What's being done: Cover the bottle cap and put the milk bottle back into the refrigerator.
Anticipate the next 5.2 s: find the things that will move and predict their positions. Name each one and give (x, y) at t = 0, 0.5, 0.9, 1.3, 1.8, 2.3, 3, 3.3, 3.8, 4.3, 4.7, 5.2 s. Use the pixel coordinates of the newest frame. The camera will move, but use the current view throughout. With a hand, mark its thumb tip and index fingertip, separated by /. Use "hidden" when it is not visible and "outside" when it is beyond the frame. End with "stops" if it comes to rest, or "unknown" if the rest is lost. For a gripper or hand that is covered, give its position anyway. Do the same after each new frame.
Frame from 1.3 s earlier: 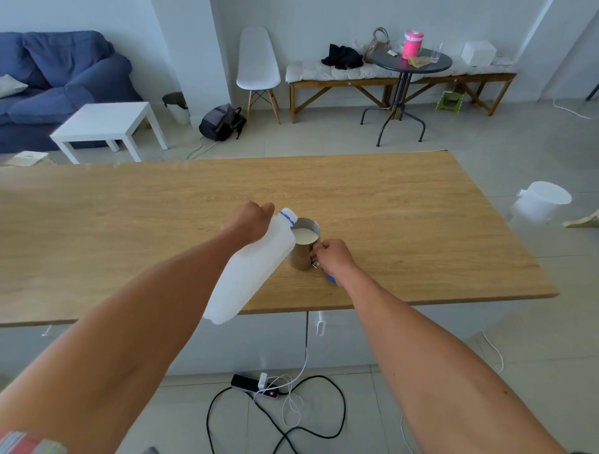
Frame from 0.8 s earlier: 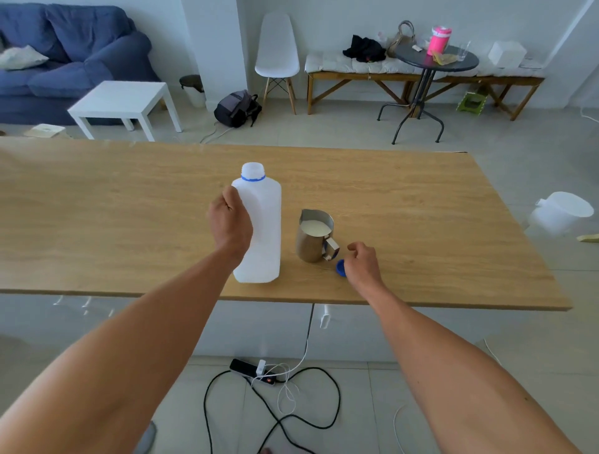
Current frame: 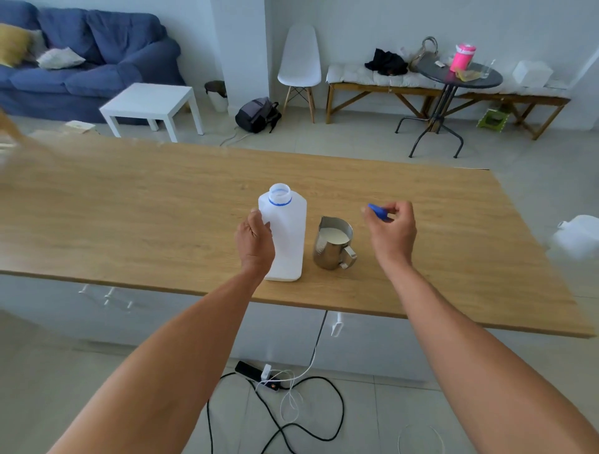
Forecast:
white plastic milk bottle: (284, 235) (285, 238) (284, 236) (284, 236) (283, 236) (284, 235) (245, 245) (196, 260) outside hidden hidden hidden
blue bottle cap: (379, 212) (279, 189) (275, 189) (275, 187) (269, 187) (280, 192) (228, 188) (162, 207) outside hidden hidden hidden
left hand: (255, 215)/(267, 231) (256, 218)/(262, 233) (257, 213)/(262, 231) (253, 212)/(259, 235) (251, 217)/(257, 234) (254, 217)/(262, 233) (206, 211)/(210, 241) (143, 240)/(143, 270) outside unknown
right hand: (366, 208)/(383, 209) (275, 202)/(282, 189) (280, 198)/(276, 190) (264, 195)/(285, 187) (266, 187)/(280, 186) (318, 187)/(308, 208) (269, 251)/(253, 262) (227, 261)/(212, 275) (32, 414)/(32, 443) unknown

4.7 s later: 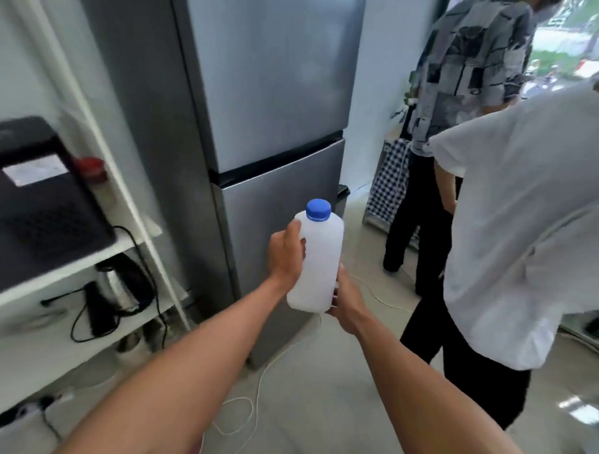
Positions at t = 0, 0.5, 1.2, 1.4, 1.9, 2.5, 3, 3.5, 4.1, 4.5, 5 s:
white plastic milk bottle: (316, 259) (244, 238) (237, 236) (235, 238) (234, 249) (279, 251) (306, 254) (323, 258) (326, 257) hidden hidden
blue bottle cap: (318, 209) (231, 192) (220, 192) (218, 195) (220, 204) (264, 215) (278, 235) (315, 243) (328, 240) hidden hidden
gray lower refrigerator door: (276, 243) (276, 243) (303, 229) (303, 231) (307, 234) (338, 249) (355, 234) (361, 225) (353, 238) (323, 244) (316, 230)
left hand: (297, 223)/(302, 250) (216, 210)/(225, 232) (203, 216)/(210, 234) (203, 219)/(210, 237) (202, 226)/(208, 244) (249, 232)/(263, 240) (272, 252)/(284, 251) (305, 259)/(314, 262) (299, 236)/(309, 243) (277, 218)/(288, 225) (244, 206)/(256, 207)
right hand: (339, 261)/(322, 270) (259, 240)/(248, 256) (235, 160)/(238, 178) (236, 163)/(239, 171) (250, 173)/(274, 191) (350, 198)/(361, 189) (380, 198)/(380, 189) (377, 201)/(379, 191) (366, 201)/(368, 202) (313, 198)/(327, 186) (280, 202)/(280, 181)

